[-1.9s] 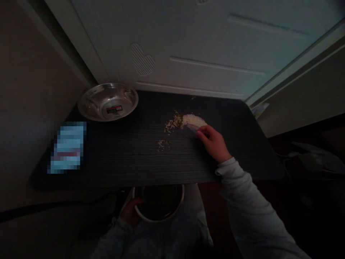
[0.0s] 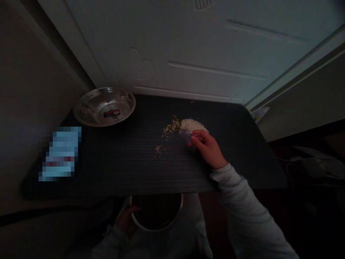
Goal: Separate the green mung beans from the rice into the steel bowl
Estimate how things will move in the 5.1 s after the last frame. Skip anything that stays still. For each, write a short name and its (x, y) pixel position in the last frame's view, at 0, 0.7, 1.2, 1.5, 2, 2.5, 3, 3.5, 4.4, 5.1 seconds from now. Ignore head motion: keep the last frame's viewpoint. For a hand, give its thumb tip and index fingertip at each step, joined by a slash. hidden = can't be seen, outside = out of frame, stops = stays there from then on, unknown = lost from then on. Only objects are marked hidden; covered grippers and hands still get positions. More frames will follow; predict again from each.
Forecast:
clear plastic scraper: (185, 137) (178, 143) (174, 149) (174, 149) (173, 150) (172, 152) (172, 152) (171, 154) (177, 159) (172, 168)
right hand: (193, 139)/(190, 136) (188, 142)/(184, 139) (184, 147)/(181, 145) (184, 147)/(181, 145) (183, 150)/(179, 147) (182, 151)/(178, 150) (181, 151)/(178, 149) (180, 154)/(177, 153) (186, 160)/(185, 159) (181, 167)/(179, 166)

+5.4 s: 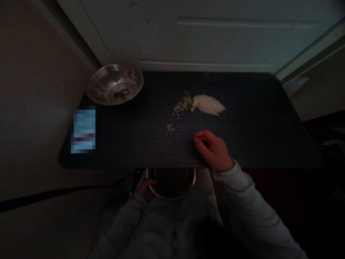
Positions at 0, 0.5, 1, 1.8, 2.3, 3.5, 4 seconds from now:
clear plastic scraper: (187, 143) (187, 143) (188, 143) (189, 139) (189, 139) (186, 140) (180, 141)
right hand: (196, 141)/(194, 140) (197, 142)/(195, 141) (198, 141)/(197, 141) (200, 137)/(197, 135) (200, 138)/(197, 136) (196, 139)/(193, 137) (188, 139)/(185, 136)

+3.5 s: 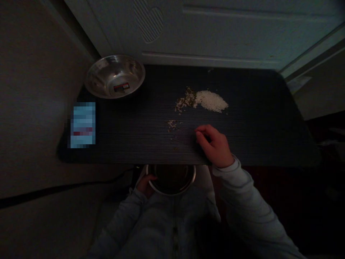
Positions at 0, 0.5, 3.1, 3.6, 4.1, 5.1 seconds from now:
steel bowl of mung beans: (171, 176) (171, 175) (176, 179) (177, 180) (177, 179) (135, 154)
clear plastic scraper: (188, 136) (181, 137) (194, 132) (184, 150) (186, 142) (200, 131)
left hand: (157, 178)/(161, 168) (158, 178)/(161, 169) (156, 182)/(152, 178) (157, 181)/(155, 178) (163, 179)/(165, 178) (111, 161)/(111, 158)
right hand: (198, 135)/(195, 133) (191, 135)/(187, 132) (206, 133)/(202, 127) (194, 151)/(192, 146) (200, 144)/(197, 139) (215, 134)/(212, 129)

